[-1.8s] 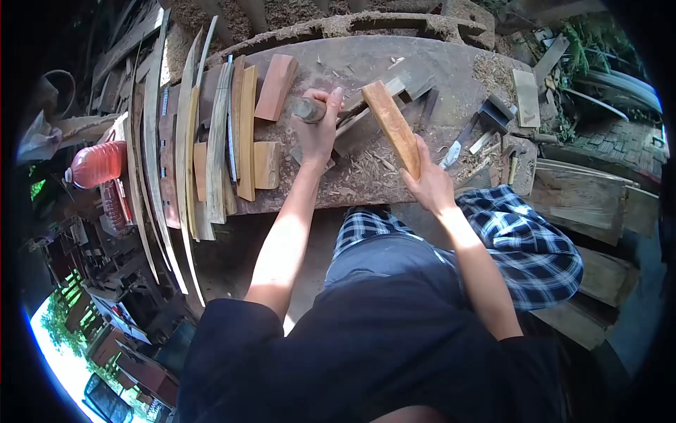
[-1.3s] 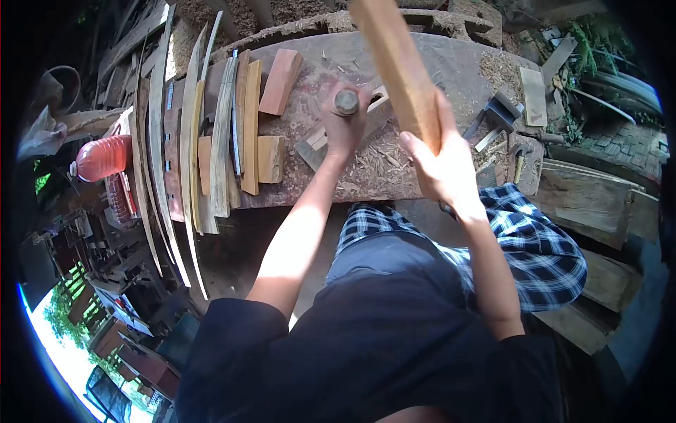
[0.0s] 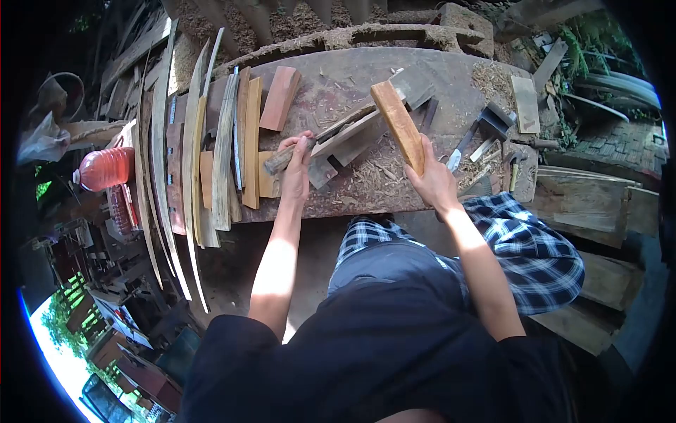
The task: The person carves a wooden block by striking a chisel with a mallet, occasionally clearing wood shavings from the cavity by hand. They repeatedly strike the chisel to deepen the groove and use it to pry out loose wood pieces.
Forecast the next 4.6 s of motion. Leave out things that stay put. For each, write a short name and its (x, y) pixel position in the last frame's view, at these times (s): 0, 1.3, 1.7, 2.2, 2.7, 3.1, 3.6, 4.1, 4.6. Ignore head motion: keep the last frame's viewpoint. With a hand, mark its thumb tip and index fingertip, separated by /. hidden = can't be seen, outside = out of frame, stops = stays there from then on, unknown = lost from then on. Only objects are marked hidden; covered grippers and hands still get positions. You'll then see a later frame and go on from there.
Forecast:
wooden-handled chisel: (299, 149) (332, 120) (331, 127) (340, 127) (353, 137) (350, 135) (334, 126) (354, 135) (348, 138)
orange-brown wooden mallet bar: (401, 129) (380, 82) (403, 134) (399, 131) (411, 92) (403, 78) (406, 103) (406, 85) (374, 116)
pale slotted wooden block: (354, 129) (368, 125) stops
left hand: (304, 140)/(300, 139) (358, 107)/(351, 111) (348, 109)/(342, 114) (365, 110)/(358, 114) (374, 120)/(367, 123) (373, 119)/(366, 122) (357, 110)/(350, 116) (368, 120)/(365, 125) (371, 127)/(369, 125)
right hand: (408, 169)/(425, 134) (388, 146)/(414, 89) (402, 170)/(425, 135) (400, 169)/(422, 133) (413, 142)/(437, 100) (407, 144)/(433, 92) (407, 155)/(431, 114) (410, 170)/(444, 87) (392, 177)/(409, 124)

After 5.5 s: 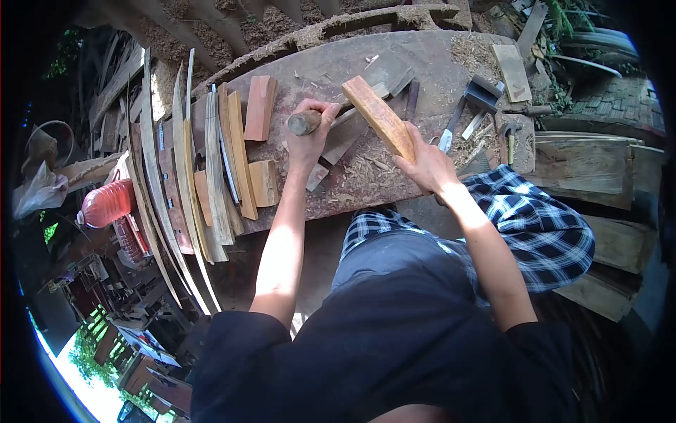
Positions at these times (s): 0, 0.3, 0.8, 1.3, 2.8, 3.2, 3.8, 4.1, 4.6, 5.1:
wooden-handled chisel: (314, 121) (307, 115) (325, 122) (291, 127) hidden hidden (291, 140) (314, 132) (300, 120) (311, 116)
orange-brown wooden mallet bar: (382, 123) (382, 122) (319, 90) (387, 121) (301, 128) (297, 136) (374, 130) (374, 130) (274, 89) (306, 97)
pale slotted wooden block: (345, 125) (342, 124) (331, 127) (331, 129) (347, 115) (347, 115) (323, 132) (328, 121) (317, 152) (317, 152)
left hand: (335, 106)/(329, 111) (326, 98)/(321, 105) (348, 117)/(346, 110) (312, 109)/(307, 117) (324, 127)/(320, 121) (326, 134)/(317, 126) (304, 123)/(301, 127) (332, 113)/(326, 119) (328, 109)/(324, 103) (333, 112)/(327, 102)
right hand: (398, 161)/(410, 122) (399, 161)/(410, 122) (361, 156)/(367, 92) (395, 157)/(411, 121) (350, 181)/(339, 114) (340, 190)/(337, 124) (392, 170)/(404, 129) (390, 169)/(404, 130) (333, 157)/(327, 79) (345, 158)/(345, 93)

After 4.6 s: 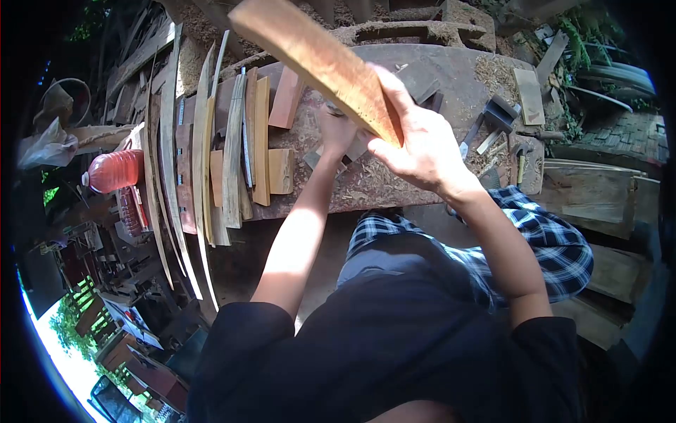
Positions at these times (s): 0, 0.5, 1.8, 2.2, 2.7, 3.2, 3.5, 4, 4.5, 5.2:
wooden-handled chisel: (334, 110) (343, 109) (332, 132) (312, 117) (320, 118) (326, 120) (343, 117) (346, 124) (301, 122) (298, 128)
orange-brown wooden mallet bar: (327, 70) (350, 86) (395, 129) (395, 129) (395, 128) (397, 131) (398, 132) (359, 116) (398, 129) (399, 141)
pale slotted wooden block: (357, 143) (357, 143) (357, 143) (360, 117) (355, 123) (359, 125) (358, 123) (344, 131) (351, 135) (351, 128)
left hand: (362, 103)/(359, 97) (364, 108)/(359, 98) (352, 113)/(349, 122) (322, 93)/(324, 107) (333, 95)/(332, 108) (343, 99)/(339, 113) (365, 108)/(356, 115) (365, 115)/(359, 116) (315, 103)/(311, 111) (314, 108)/(310, 119)
right hand: (372, 142)/(376, 71) (378, 148)/(386, 88) (410, 168)/(421, 130) (407, 167)/(419, 130) (408, 167)/(420, 131) (408, 169)/(422, 134) (409, 171)/(422, 135) (387, 170)/(394, 111) (407, 168)/(423, 132) (412, 180)/(424, 143)

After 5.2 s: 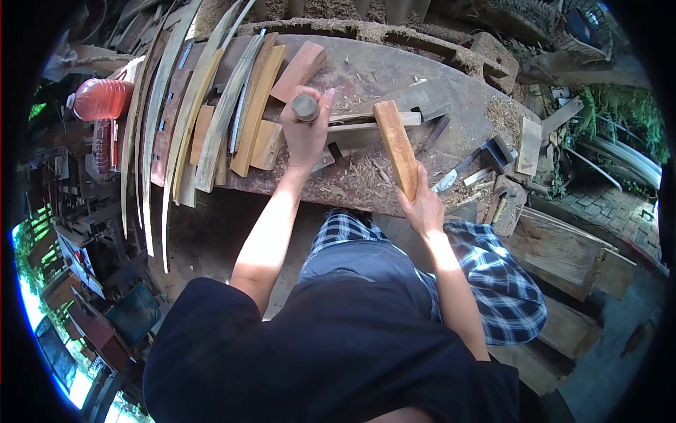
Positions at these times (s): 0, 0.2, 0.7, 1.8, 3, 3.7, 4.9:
wooden-handled chisel: (307, 109) (335, 110) (328, 98) (330, 108) (384, 124) (379, 121) (377, 103)
orange-brown wooden mallet bar: (398, 151) (398, 151) (398, 152) (415, 132) (423, 102) (412, 116) (409, 152)
pale slotted wooden block: (364, 127) (364, 130) (369, 127) (348, 119) (348, 119) (348, 119) (361, 125)
left hand: (331, 93)/(322, 103) (355, 96)/(342, 104) (354, 87)/(346, 96) (353, 94)/(351, 104) (402, 115)/(390, 120) (400, 115)/(388, 116) (395, 96)/(386, 104)
right hand: (399, 193)/(422, 161) (399, 193)/(421, 161) (399, 193)/(421, 163) (406, 175)/(433, 149) (417, 180)/(458, 128) (410, 177)/(444, 135) (405, 191)/(429, 164)

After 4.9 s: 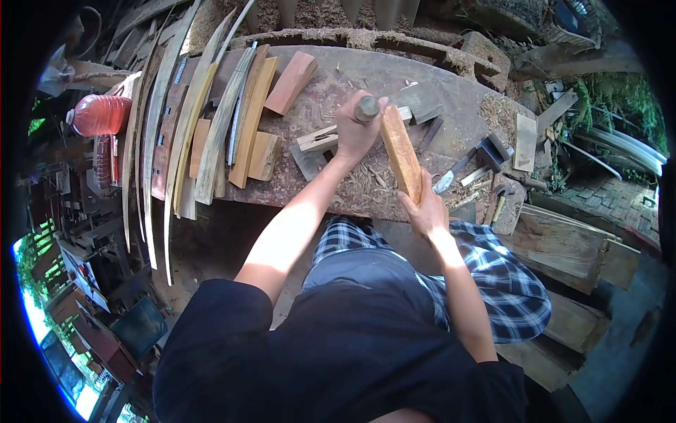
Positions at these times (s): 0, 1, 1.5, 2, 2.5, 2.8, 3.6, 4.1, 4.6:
wooden-handled chisel: (367, 109) (391, 112) (348, 110) (342, 110) (368, 134) (313, 113) (304, 178) (299, 146) (310, 141)
orange-brown wooden mallet bar: (402, 155) (472, 97) (415, 107) (417, 149) (392, 131) (432, 139) (444, 161) stops
pale slotted wooden block: (349, 131) (339, 135) (339, 135) (339, 135) (339, 135) (354, 134) (372, 130) (376, 121) (374, 124)
left hand: (384, 100)/(375, 109) (397, 113)/(391, 108) (367, 100)/(362, 110) (362, 96)/(358, 107) (386, 123)/(376, 128) (334, 92)/(332, 98) (322, 141)/(327, 151) (328, 143)/(322, 123) (327, 146)/(318, 132)
right hand: (400, 195)/(423, 166) (449, 149)/(480, 112) (413, 157)/(440, 120) (412, 183)/(431, 160) (398, 188)/(423, 152) (424, 170)/(443, 150) (431, 173)/(445, 171) (428, 175)/(448, 170) (405, 163)/(419, 141)

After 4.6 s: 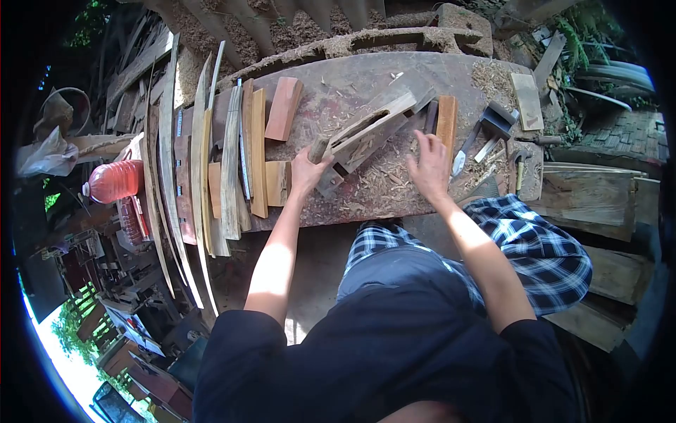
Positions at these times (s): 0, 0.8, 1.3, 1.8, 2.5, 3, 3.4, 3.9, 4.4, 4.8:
wooden-handled chisel: (315, 159) (334, 161) (315, 156) (316, 162) (304, 167) (309, 147) (297, 163) (314, 172) (312, 167) (278, 161)
orange-brown wooden mallet bar: (445, 140) (445, 140) (445, 140) (446, 148) (436, 129) (425, 145) (457, 143) (455, 146) stops
pale slotted wooden block: (370, 127) (389, 142) (370, 139) (381, 148) (348, 118) (330, 100) (338, 115) (360, 126) (356, 130) (356, 131)
left hand: (332, 159)/(321, 148) (351, 160)/(339, 143) (338, 150)/(329, 149) (335, 162)/(323, 149) (320, 165)/(310, 161) (323, 140)/(309, 129) (313, 146)/(315, 149) (332, 170)/(319, 150) (330, 167)/(319, 159) (294, 142)/(292, 142)
right hand: (410, 156)/(418, 131) (370, 156)/(373, 143) (399, 88)/(393, 91) (433, 163)/(456, 149) (432, 147)/(443, 133) (425, 165)/(434, 150) (449, 159)/(464, 149) (446, 163)/(463, 154) stops

